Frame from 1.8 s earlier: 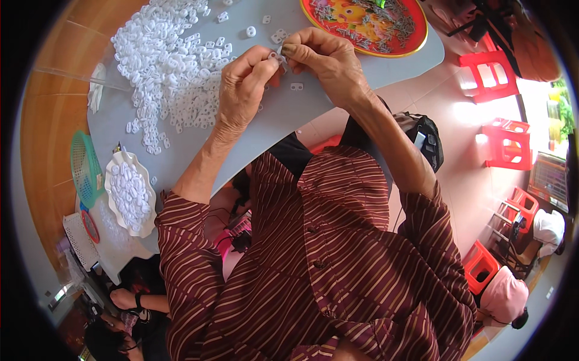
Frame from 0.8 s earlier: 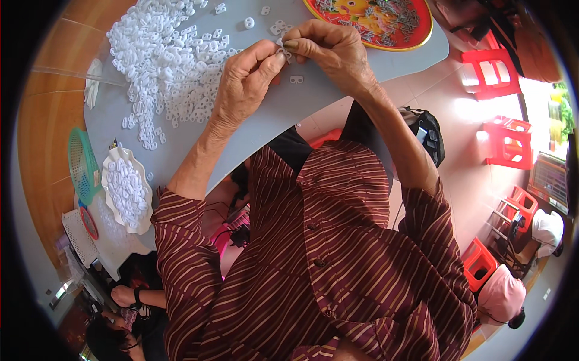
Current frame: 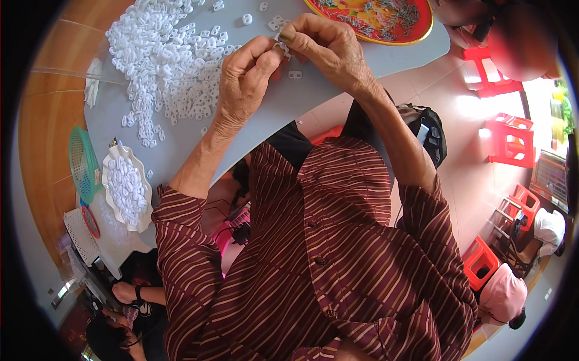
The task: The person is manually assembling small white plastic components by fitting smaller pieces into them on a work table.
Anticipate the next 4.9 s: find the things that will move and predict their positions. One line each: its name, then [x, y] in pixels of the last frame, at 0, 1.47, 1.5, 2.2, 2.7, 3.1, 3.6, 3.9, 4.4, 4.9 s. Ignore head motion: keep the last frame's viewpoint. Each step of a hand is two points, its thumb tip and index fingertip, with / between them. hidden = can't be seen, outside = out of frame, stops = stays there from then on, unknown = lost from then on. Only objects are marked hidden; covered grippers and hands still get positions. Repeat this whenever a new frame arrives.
white plastic base piece: [281, 46] [279, 40] [281, 40] [284, 36] [280, 38] [283, 39] [282, 38] [283, 37] [289, 25] [285, 31]
white plastic cover piece: hidden [251, 16] [253, 15] [265, 20] [275, 24] [276, 24] [278, 24] [282, 25] stops
left hand: [279, 50]/[278, 56] [251, 18]/[248, 14] [253, 18]/[251, 13] [273, 38]/[278, 29] [266, 20]/[271, 14] unknown
right hand: [285, 37]/[287, 41] [289, 38]/[287, 38] [290, 38]/[288, 37] [296, 30]/[290, 28] [292, 33]/[288, 27] [292, 34]/[290, 27] [292, 34]/[292, 27] [293, 35]/[294, 27] [298, 30]/[299, 23] [297, 31]/[298, 23]

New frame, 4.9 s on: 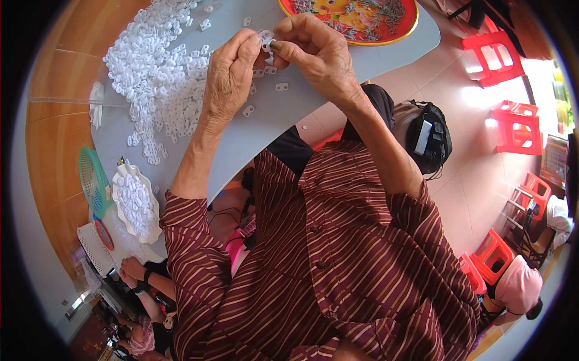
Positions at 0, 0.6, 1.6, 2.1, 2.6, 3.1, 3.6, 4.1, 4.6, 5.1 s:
white plastic cover piece: [266, 37] [266, 40] [272, 52] [273, 54] [274, 48] hidden hidden hidden hidden hidden
left hand: [257, 34]/[261, 43] [255, 40]/[255, 48] [258, 46]/[259, 56] [260, 47]/[263, 57] [261, 46]/[262, 52] [186, 36]/[203, 52] [166, 36]/[180, 48] [170, 35]/[182, 47] [171, 34]/[185, 46] [186, 34]/[199, 50]
right hand: [278, 44]/[279, 36] [277, 47]/[274, 32] [268, 61]/[275, 48] [267, 63]/[276, 50] [275, 54]/[273, 43] outside [219, 56]/[211, 53] [229, 63]/[224, 62] [230, 63]/[225, 61] [243, 65]/[240, 58]

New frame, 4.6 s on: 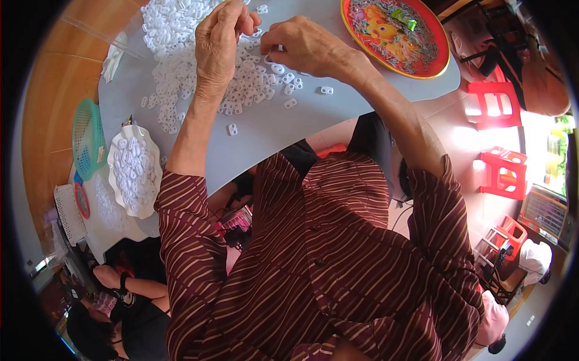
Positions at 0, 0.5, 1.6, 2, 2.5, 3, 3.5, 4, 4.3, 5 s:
white plastic base piece: hidden hidden [287, 37] [289, 36] [291, 35] [294, 34] [306, 50] [337, 92] [339, 96] [333, 77]
left hand: [235, 6]/[243, 23] [250, 11]/[255, 32] [284, 32]/[286, 35] [275, 52]/[275, 45] [278, 37]/[277, 40] [295, 34]/[294, 39] [298, 45]/[305, 52] [333, 87]/[336, 93] [332, 91]/[335, 97] [326, 71]/[331, 79]
right hand: [274, 54]/[270, 51] [286, 60]/[284, 52] [299, 28]/[294, 27] [298, 43]/[302, 40] [301, 38]/[295, 32] [304, 33]/[299, 34] [363, 21]/[359, 18] [393, 42]/[391, 37] [386, 42]/[389, 41] [382, 34]/[384, 30]

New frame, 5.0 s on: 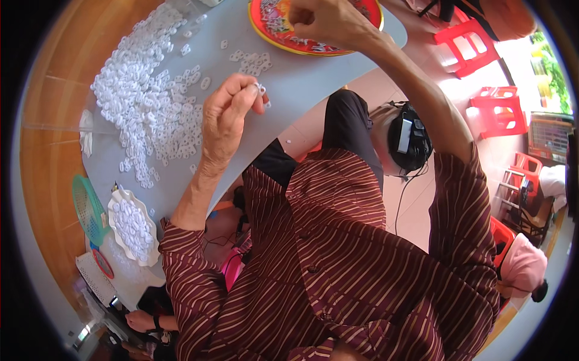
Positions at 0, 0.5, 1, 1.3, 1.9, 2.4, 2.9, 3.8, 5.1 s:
white plastic base piece: [261, 88] [247, 79] [248, 79] [251, 79] [255, 80] [256, 80] [254, 77] [255, 72] [251, 72]
white plastic cover piece: hidden hidden hidden hidden hidden hidden hidden [205, 81] [255, 65]
left hand: [251, 87]/[262, 91] [239, 80]/[246, 82] [243, 79]/[249, 79] [244, 79]/[253, 80] [248, 79]/[254, 81] [251, 83]/[254, 83] [245, 79]/[252, 76] [206, 84]/[203, 76] [247, 61]/[244, 58]
right hand: [298, 24]/[302, 18] [256, 67]/[250, 60] [256, 70]/[250, 60] [256, 71]/[254, 71] [259, 69]/[261, 74] [257, 72]/[261, 75] [260, 70]/[259, 74] [259, 78]/[259, 73] [260, 74]/[255, 58]

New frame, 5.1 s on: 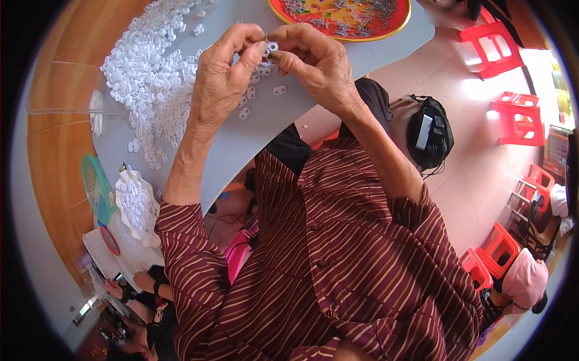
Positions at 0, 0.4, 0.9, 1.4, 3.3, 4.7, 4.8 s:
white plastic cover piece: [272, 47] [266, 51] [272, 62] [272, 64] hidden hidden hidden
white plastic base piece: hidden hidden hidden hidden [282, 91] [249, 58] [256, 61]
left hand: [264, 42]/[260, 39] [258, 47]/[258, 54] [260, 53]/[258, 60] [261, 55]/[258, 66] [278, 99]/[276, 101] [241, 54]/[257, 67] [243, 61]/[256, 67]
right hand: [277, 56]/[273, 39] [270, 63]/[268, 43] [264, 74]/[273, 56] [266, 74]/[278, 63] [231, 44]/[229, 44] [258, 55]/[252, 54] [260, 53]/[258, 48]

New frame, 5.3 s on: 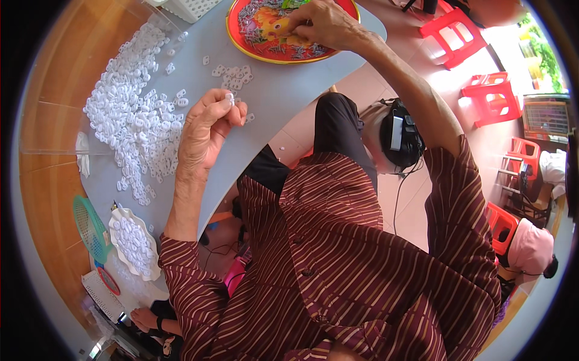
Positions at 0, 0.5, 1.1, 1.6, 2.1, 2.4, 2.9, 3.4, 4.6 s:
white plastic base piece: [230, 98] [225, 99] [221, 96] [220, 91] [223, 97] [225, 95] [228, 98] stops
left hand: [224, 101]/[230, 99] [220, 102]/[222, 115] [216, 98]/[221, 110] [218, 97]/[229, 104] [217, 100]/[228, 115] [220, 102]/[224, 114] [224, 106]/[231, 113] stops
right hand: [299, 28]/[290, 24] [296, 23]/[291, 23] [286, 26]/[288, 19] [232, 89]/[229, 88] [237, 87]/[229, 81] [237, 92]/[227, 78] [240, 97]/[229, 82] [241, 97]/[232, 84] [238, 93]/[232, 80]

